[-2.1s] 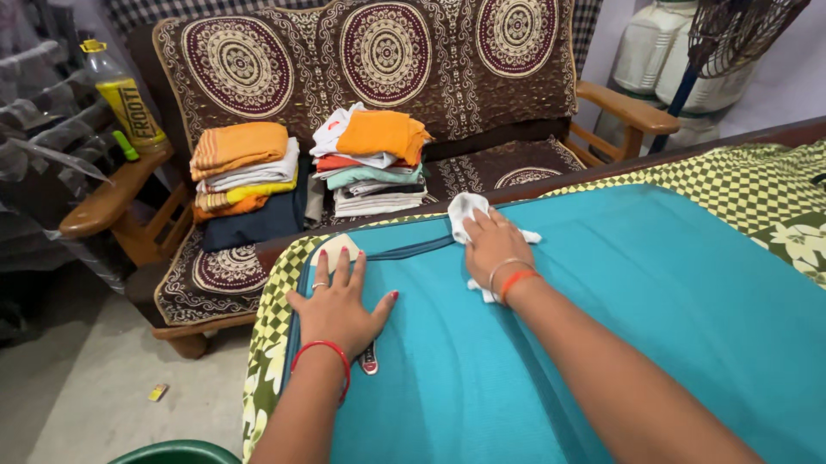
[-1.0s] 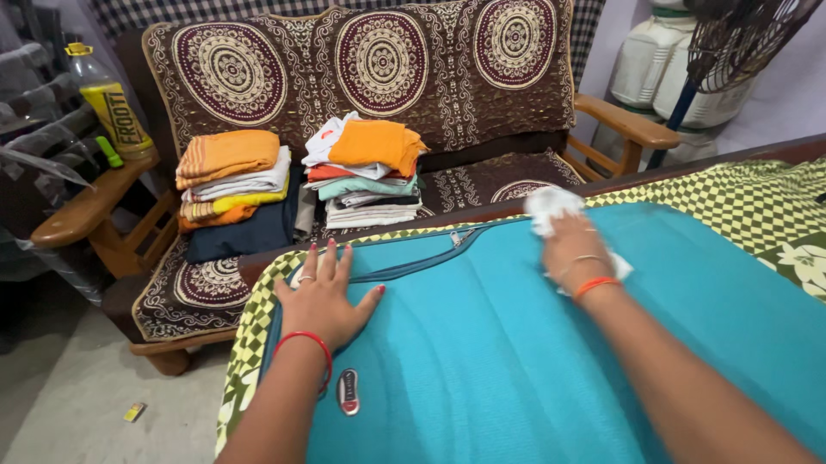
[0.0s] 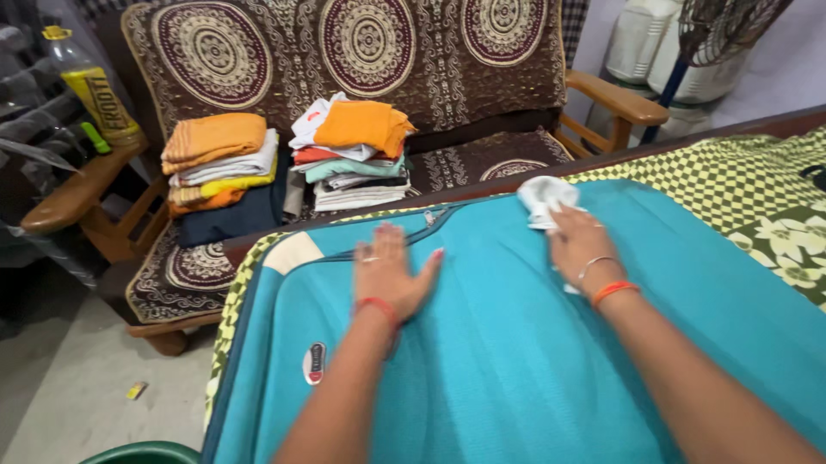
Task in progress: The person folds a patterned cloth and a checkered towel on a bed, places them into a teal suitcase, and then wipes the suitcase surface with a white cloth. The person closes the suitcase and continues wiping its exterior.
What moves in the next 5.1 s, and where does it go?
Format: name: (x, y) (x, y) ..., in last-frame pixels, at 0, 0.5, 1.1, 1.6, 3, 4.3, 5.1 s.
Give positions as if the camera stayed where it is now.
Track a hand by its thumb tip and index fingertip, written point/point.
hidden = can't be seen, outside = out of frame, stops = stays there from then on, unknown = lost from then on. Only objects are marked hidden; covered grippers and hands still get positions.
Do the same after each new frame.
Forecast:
white cloth: (552, 210) (595, 195) (676, 276) (679, 356) (806, 418) outside outside
left hand: (439, 254)/(394, 222) (502, 251)/(466, 220) (527, 324)/(494, 276) (536, 383)/(502, 325) (515, 391)/(508, 341) (559, 423)/(518, 347) (560, 420)/(523, 346)
right hand: (553, 232)/(550, 208) (596, 215)/(591, 192) (683, 310)/(681, 272) (665, 400)/(672, 358) outside outside outside

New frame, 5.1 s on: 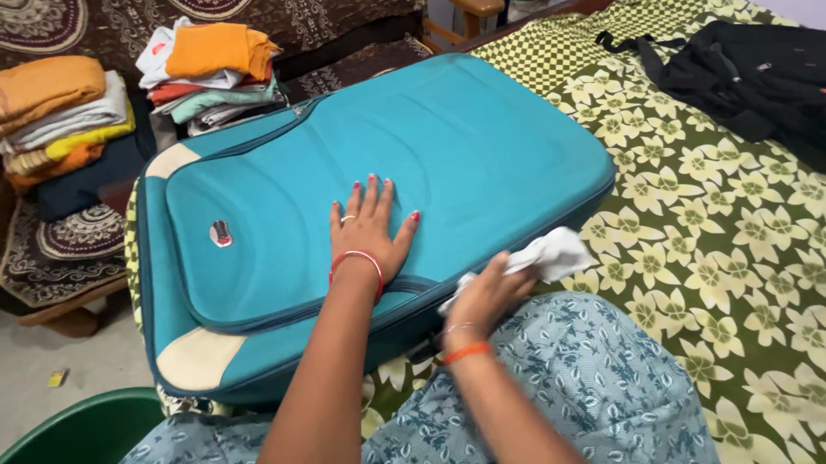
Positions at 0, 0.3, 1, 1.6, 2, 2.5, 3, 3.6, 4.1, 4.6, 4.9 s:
white cloth: (536, 263) (461, 284) (181, 387) (112, 395) (144, 320) (108, 256) (171, 305) (140, 282) (113, 173) (224, 129) (209, 142)
left hand: (415, 217)/(385, 180) (402, 251)/(391, 210) (55, 301)/(102, 284) outside/(1, 307) (41, 290)/(81, 277) (60, 285)/(87, 271) (12, 317)/(24, 289) (11, 315)/(22, 290) (16, 308)/(36, 282) (170, 162)/(133, 145) (178, 160)/(140, 137)
right hand: (504, 258)/(529, 258) (392, 316)/(450, 287) (228, 416)/(182, 405) (56, 368)/(51, 372) (134, 350)/(150, 326) (74, 235)/(74, 231) (171, 344)/(179, 329) (135, 315)/(141, 308) (143, 179)/(107, 168) (227, 137)/(222, 116) (176, 134)/(201, 131)

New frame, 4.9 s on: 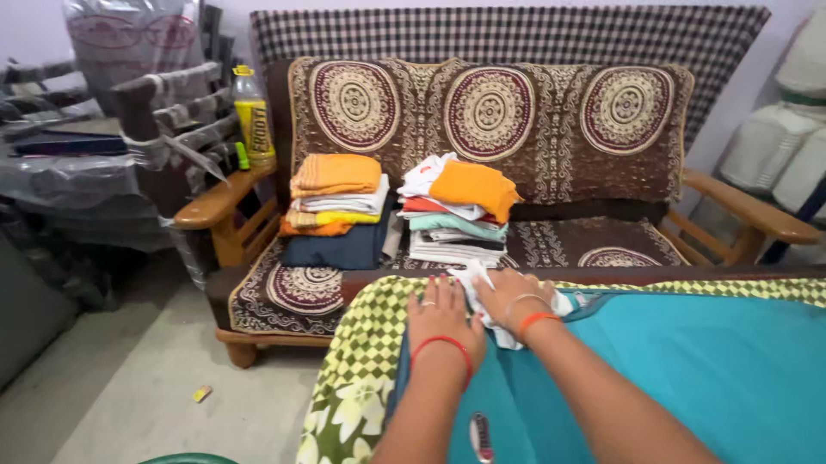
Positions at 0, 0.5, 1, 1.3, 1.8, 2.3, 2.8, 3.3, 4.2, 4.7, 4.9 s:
white cloth: (497, 299) (620, 311) (529, 325) (606, 317) (752, 319) (773, 320) (815, 356) outside outside outside outside
left hand: (479, 317)/(454, 279) (493, 310)/(458, 297) (506, 312)/(462, 297) (513, 306)/(467, 299) (523, 301)/(477, 301) (551, 288)/(512, 301) (690, 335)/(643, 307) (784, 425)/(727, 355) outside outside outside
right hand: (477, 284)/(491, 283) (612, 308)/(607, 298) (481, 293)/(490, 295) (566, 290)/(584, 307) (719, 290)/(731, 299) (778, 298)/(778, 305) (823, 329)/outside outside outside outside outside

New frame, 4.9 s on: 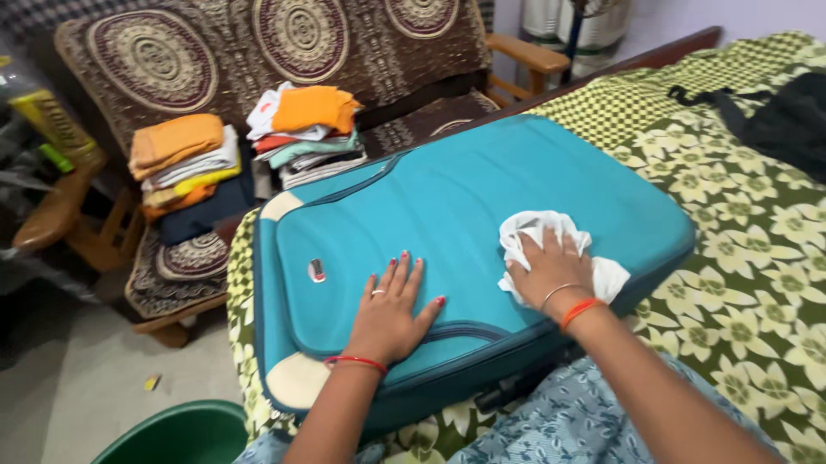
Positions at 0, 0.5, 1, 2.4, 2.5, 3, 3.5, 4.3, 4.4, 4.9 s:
white cloth: (552, 254) (401, 258) (271, 245) (408, 341) (402, 341) (484, 304) (404, 265) (612, 206) stops
left hand: (440, 303)/(418, 261) (293, 290)/(257, 268) (261, 280)/(255, 257) (279, 292)/(249, 268) (314, 301)/(284, 270) (332, 311)/(304, 275) (333, 313)/(302, 278) (343, 285)/(308, 254) (352, 259)/(318, 226) (374, 238)/(351, 217)
right hand: (509, 266)/(521, 235) (390, 271)/(375, 243) (271, 250)/(245, 241) (432, 383)/(401, 385) (430, 382)/(401, 375) (502, 324)/(486, 314) (388, 299)/(370, 276) (523, 206)/(532, 176) (456, 207)/(466, 170) (400, 220)/(406, 189)

